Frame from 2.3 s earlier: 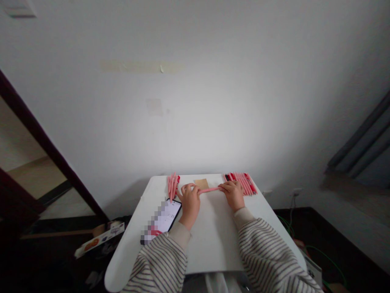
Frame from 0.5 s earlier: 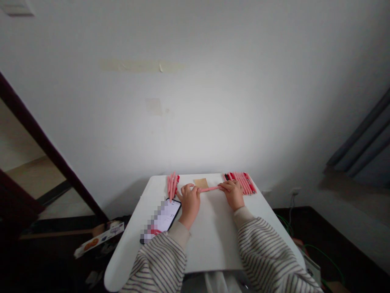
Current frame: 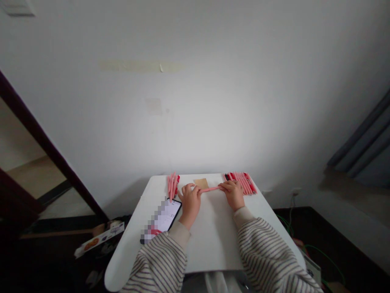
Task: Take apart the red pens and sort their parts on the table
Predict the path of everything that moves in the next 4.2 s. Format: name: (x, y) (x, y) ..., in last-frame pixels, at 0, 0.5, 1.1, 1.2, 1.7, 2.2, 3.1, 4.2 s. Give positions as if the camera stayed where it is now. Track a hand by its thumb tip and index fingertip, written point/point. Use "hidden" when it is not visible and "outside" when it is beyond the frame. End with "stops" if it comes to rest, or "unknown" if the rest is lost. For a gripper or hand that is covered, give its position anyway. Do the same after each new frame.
pink pen barrel: (211, 189) (211, 189) (211, 189) (214, 188) (219, 186) (219, 185) (218, 186) (211, 193)
white pen refill: hidden hidden hidden hidden (209, 186) (200, 183) (197, 184) (197, 185)
pink pen front section: hidden hidden hidden (203, 190) (202, 190) (197, 188) (195, 190) hidden
left hand: (201, 191)/(201, 191) (203, 192)/(201, 189) (199, 191)/(199, 191) (198, 191)/(199, 192) (196, 191)/(196, 191) (195, 189)/(192, 190) (194, 194)/(191, 192) (205, 196)/(204, 194)

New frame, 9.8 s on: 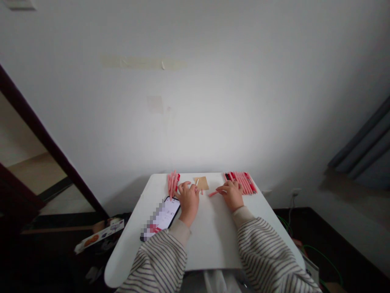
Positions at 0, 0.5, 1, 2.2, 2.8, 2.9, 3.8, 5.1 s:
white pen refill: (197, 182) (197, 183) (197, 182) (200, 182) (209, 188) (209, 187) (210, 187) (213, 185)
left hand: (198, 190)/(197, 189) (195, 189)/(194, 189) (195, 190)/(193, 190) (195, 190)/(194, 190) (202, 191)/(201, 190) (203, 191)/(202, 190) (199, 189)/(198, 187) (191, 188)/(189, 189)

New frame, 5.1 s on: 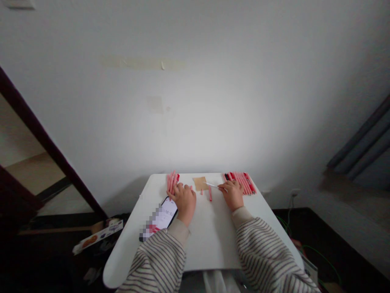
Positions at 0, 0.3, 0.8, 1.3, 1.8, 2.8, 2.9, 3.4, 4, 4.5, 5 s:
white pen refill: (212, 186) (212, 186) (212, 186) (208, 189) (208, 188) (209, 187) (209, 187) (209, 187) (207, 190) (208, 188) (198, 186)
left hand: (191, 189)/(188, 189) (191, 189)/(188, 189) (198, 190)/(195, 186) (200, 191)/(201, 188) (196, 189)/(197, 188) (194, 192)/(194, 191) (194, 192)/(194, 191) (194, 191)/(194, 191) (201, 192)/(201, 191) (199, 190)/(200, 189) (195, 191)/(194, 190)

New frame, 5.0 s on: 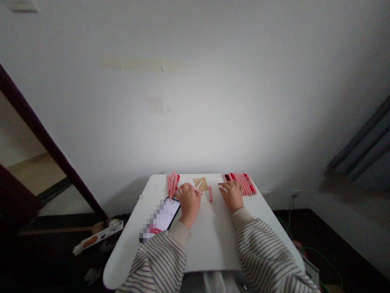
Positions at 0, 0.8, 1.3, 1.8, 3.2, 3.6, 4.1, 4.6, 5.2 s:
left hand: (195, 192)/(194, 191) (198, 194)/(195, 193) (196, 199)/(191, 189) (195, 200)/(190, 195) (197, 199)/(191, 194) (197, 198)/(192, 189) (203, 194)/(202, 191) stops
right hand: (221, 188)/(219, 184) (220, 188)/(219, 185) (219, 191)/(217, 189) (218, 192)/(217, 190) (209, 194)/(204, 193) (211, 191)/(205, 187) (219, 187)/(214, 183) (218, 186)/(217, 186) (213, 186)/(212, 187)

